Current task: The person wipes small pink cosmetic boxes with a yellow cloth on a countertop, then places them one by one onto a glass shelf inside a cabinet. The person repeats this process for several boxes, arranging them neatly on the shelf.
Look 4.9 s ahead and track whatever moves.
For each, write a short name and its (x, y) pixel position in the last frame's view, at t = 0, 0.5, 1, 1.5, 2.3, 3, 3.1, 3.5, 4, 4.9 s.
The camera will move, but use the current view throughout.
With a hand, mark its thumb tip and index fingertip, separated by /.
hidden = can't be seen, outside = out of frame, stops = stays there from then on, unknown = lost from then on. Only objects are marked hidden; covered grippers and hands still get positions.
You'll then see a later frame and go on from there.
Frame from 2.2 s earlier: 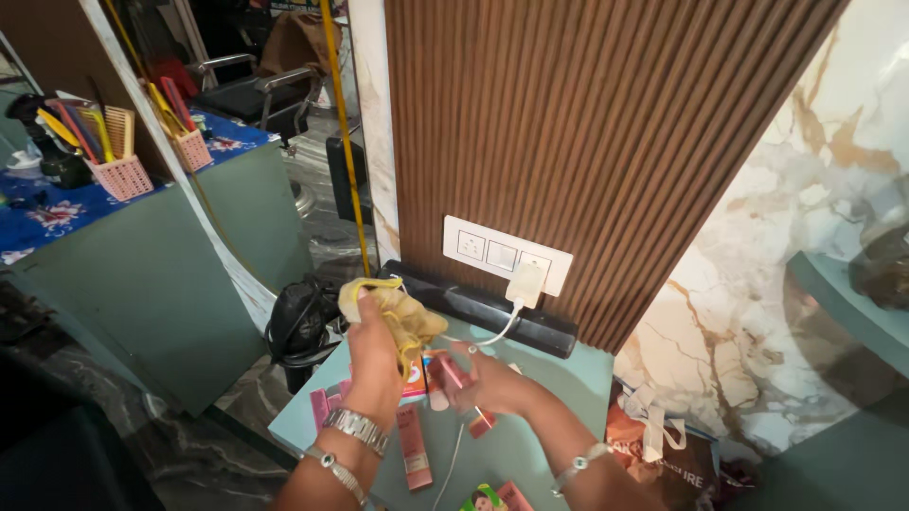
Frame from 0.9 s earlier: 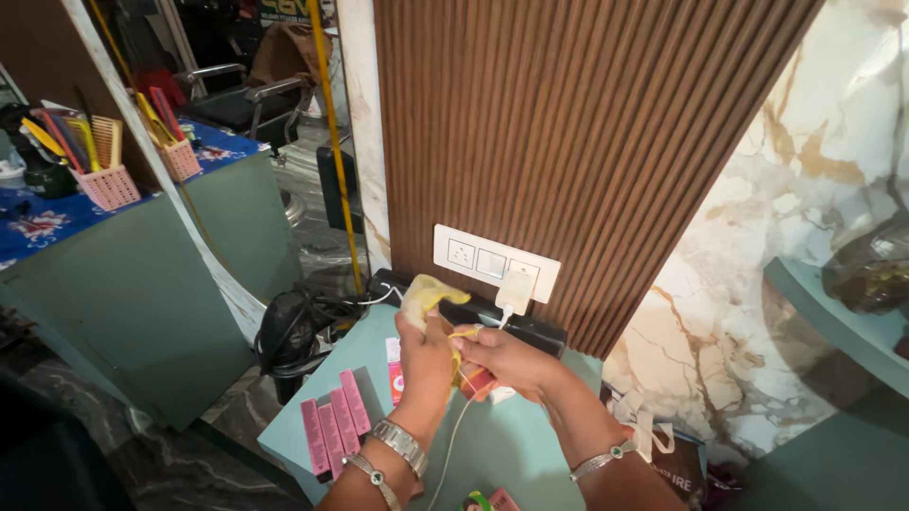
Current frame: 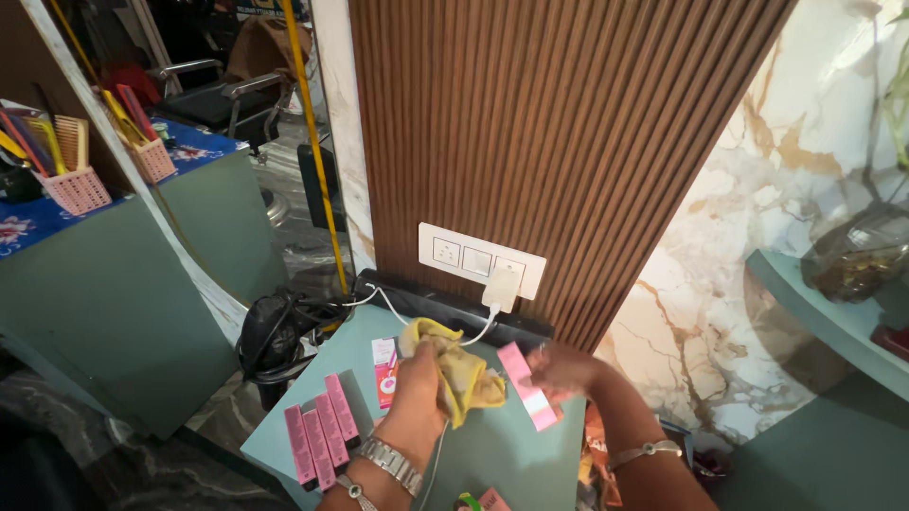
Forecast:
yellow cloth: (454, 369) (450, 370) (462, 330) (447, 332) (447, 348) (403, 321) (413, 327) (391, 322) (446, 375) (407, 320)
slim pink cosmetic box: (527, 385) (522, 433) stops
pink Lakme cosmetic box: hidden (533, 381) (501, 364) (559, 404) stops
slim pink cosmetic box: (493, 501) (493, 501) (493, 501) (493, 501) (524, 415) (443, 349) (451, 334) (426, 344) (458, 331) (535, 436)
left hand: (431, 340)/(450, 341) (423, 339)/(436, 340) (475, 326)/(474, 313) (436, 309)/(431, 297) (431, 314)/(439, 307) (410, 313)/(418, 306) (433, 334)/(430, 318) (413, 340)/(405, 329) (436, 356)/(450, 355) (383, 296)/(398, 290)
right hand: (526, 384)/(521, 380) (537, 390)/(541, 374) (513, 377)/(497, 364) (553, 421)/(562, 413) (507, 430)/(511, 427) (444, 357)/(442, 343) (446, 333)/(443, 329) (429, 364)/(420, 344) (447, 349)/(459, 310) (501, 379)/(496, 376)

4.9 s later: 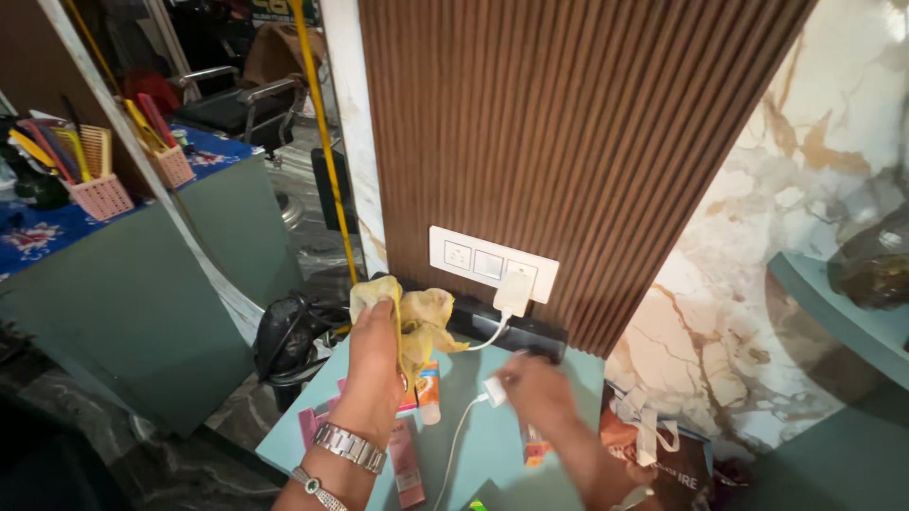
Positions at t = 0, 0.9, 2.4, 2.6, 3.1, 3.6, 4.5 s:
yellow cloth: (409, 321) (415, 287) (423, 348) (423, 348) (432, 359) (429, 363) (385, 391)
slim pink cosmetic box: (531, 443) (531, 443) (531, 443) (531, 443) (531, 443) (531, 443) (518, 401)
slim pink cosmetic box: (541, 433) (541, 433) (541, 433) (541, 433) (541, 433) (541, 433) (530, 387)
slim pink cosmetic box: (406, 461) (427, 361) (429, 297) (441, 299) (442, 314) (454, 317) (506, 391)
left hand: (385, 297)/(400, 292) (420, 309)/(410, 286) (414, 314)/(427, 316) (406, 305)/(429, 313) (401, 292)/(428, 306) (442, 306)/(446, 307) (501, 370)/(509, 378)
right hand: (505, 377)/(500, 374) (423, 370)/(413, 337) (434, 331)/(438, 304) (451, 325)/(447, 297) (436, 326)/(429, 318) (496, 319)/(488, 317) (523, 385)/(518, 383)

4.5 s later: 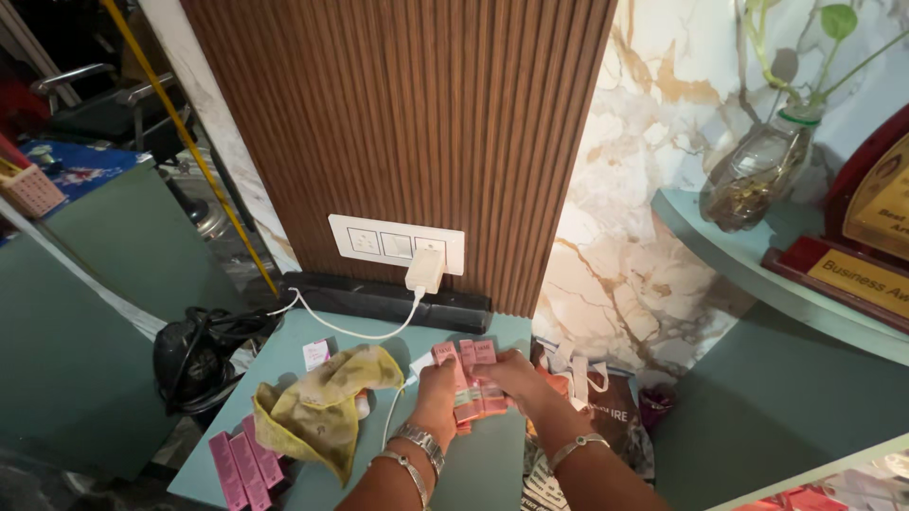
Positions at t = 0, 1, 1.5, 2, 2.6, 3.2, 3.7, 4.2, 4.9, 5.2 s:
slim pink cosmetic box: (464, 390) (465, 357) (461, 340) (454, 340) (457, 337) (459, 357) (527, 397) outside hidden hidden
pink Lakme cosmetic box: (490, 378) (503, 349) (484, 341) (477, 339) (481, 336) (487, 353) (556, 373) outside hidden hidden
slim pink cosmetic box: (473, 376) (484, 346) hidden hidden (468, 339) (472, 350) hidden hidden hidden hidden
slim pink cosmetic box: (450, 383) (447, 360) (445, 354) (436, 340) (441, 330) (444, 337) (500, 330) (797, 403) hidden hidden
left hand: (450, 358)/(461, 363) (440, 336)/(463, 341) (447, 328)/(454, 335) (434, 315)/(439, 313) (438, 304)/(447, 303) (440, 303)/(463, 305) (508, 289)/(540, 298) (880, 382)/(856, 366) unknown
right hand: (474, 370)/(470, 367) (484, 344)/(477, 335) (479, 316)/(468, 323) (464, 325)/(456, 322) (466, 313)/(457, 317) (469, 303)/(451, 324) (525, 304)/(511, 319) (889, 406)/(813, 383) unknown

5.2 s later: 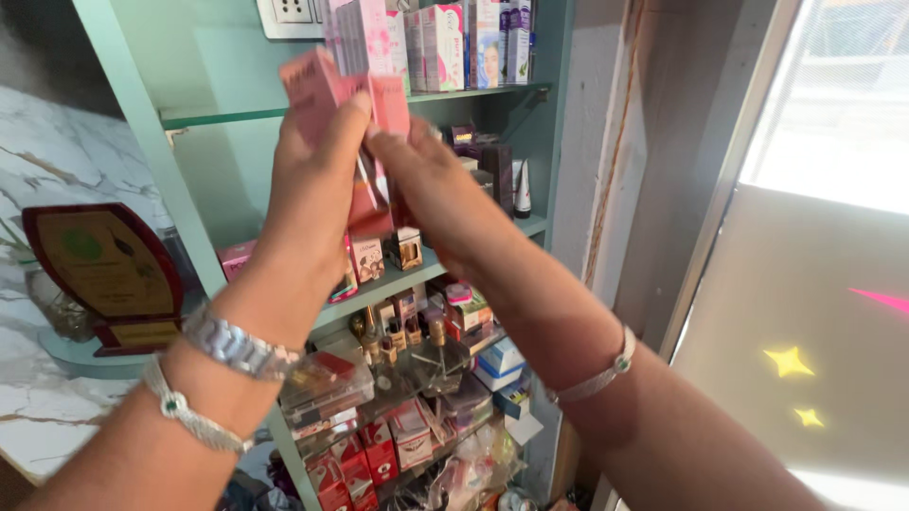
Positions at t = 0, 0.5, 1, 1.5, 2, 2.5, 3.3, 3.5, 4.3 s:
slim pink cosmetic box: (358, 156) outside outside outside outside outside outside outside outside
pink Lakme cosmetic box: (391, 139) outside outside (331, 9) (343, 30) (422, 0) (439, 29) (443, 36) (397, 35)
slim pink cosmetic box: hidden hidden outside outside (361, 2) outside (454, 14) (457, 21) (413, 16)
slim pink cosmetic box: (324, 128) outside outside outside outside (324, 18) (315, 26) (308, 29) (256, 32)
left hand: (358, 102)/(361, 84) outside outside outside outside (326, 35)/outside (321, 45)/outside (307, 46)/(275, 3) (237, 43)/outside
right hand: (382, 136)/(370, 132) outside outside outside (328, 25)/outside outside (434, 14)/outside (436, 26)/outside (389, 26)/outside

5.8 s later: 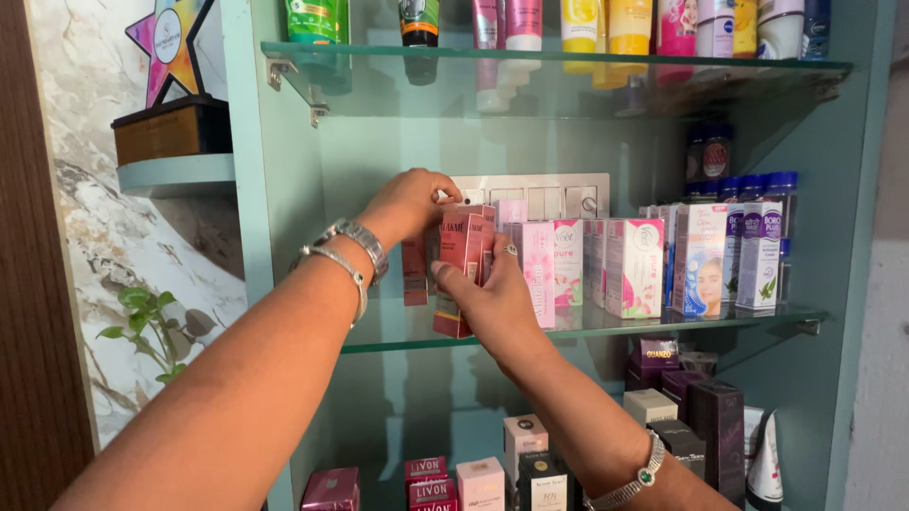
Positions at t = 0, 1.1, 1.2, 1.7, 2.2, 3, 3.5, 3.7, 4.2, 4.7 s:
pink Lakme cosmetic box: (454, 273) (444, 281) (441, 282) (433, 279) (428, 271) (424, 279) (426, 279) (448, 248) (456, 163) (461, 168)
slim pink cosmetic box: (480, 263) (465, 270) (460, 269) (451, 269) (444, 262) (442, 267) (447, 269) (468, 240) (457, 207) (446, 172)
slim pink cosmetic box: (415, 270) (415, 270) (415, 270) (415, 270) (415, 270) (415, 270) (415, 270) (415, 270) (422, 261) (451, 269)
left hand: (455, 212)/(455, 199) (448, 222)/(444, 228) (442, 225)/(450, 225) (450, 221)/(461, 214) (451, 223)/(457, 215) (442, 218)/(461, 214) (445, 207)/(456, 198) (417, 201)/(428, 195) (424, 224)/(430, 213) (464, 218)/(467, 221)
right hand: (438, 267)/(460, 243) (429, 274)/(449, 260) (426, 276)/(444, 257) (416, 283)/(440, 269) (409, 286)/(451, 283) (408, 286)/(448, 282) (417, 289)/(455, 284) (420, 246)/(457, 241) (432, 164)/(455, 157) (434, 179)/(453, 169)

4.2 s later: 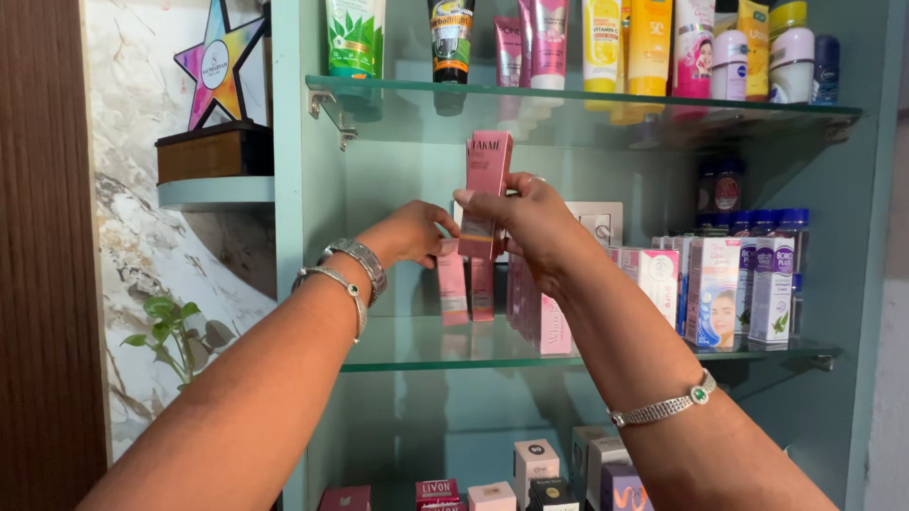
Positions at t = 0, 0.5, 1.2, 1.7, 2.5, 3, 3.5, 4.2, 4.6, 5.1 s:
pink Lakme cosmetic box: (484, 194) (490, 200) (498, 242) (480, 303) (540, 263) (529, 265) (506, 291) (488, 295) stops
slim pink cosmetic box: (483, 235) (475, 203) (481, 250) (457, 299) (485, 294) (487, 294) (482, 293) hidden hidden hidden
slim pink cosmetic box: (452, 282) (476, 291) (481, 306) hidden hidden hidden hidden hidden hidden hidden
left hand: (446, 248)/(452, 238) (483, 244)/(485, 247) (484, 248)/(487, 248) (463, 265)/(478, 274) (486, 279)/(487, 265) (486, 285)/(480, 266) (472, 261)/(460, 251) (486, 297)/(485, 275) (488, 304)/(483, 275) (489, 308)/(482, 274)
right hand: (464, 196)/(482, 188) (465, 209)/(480, 199) (477, 250)/(484, 235) (464, 302)/(472, 285) (531, 270)/(538, 247) (527, 271)/(529, 250) (510, 304)/(507, 287) (562, 275)/(567, 224) (554, 302)/(541, 272) (512, 341)/(505, 310)

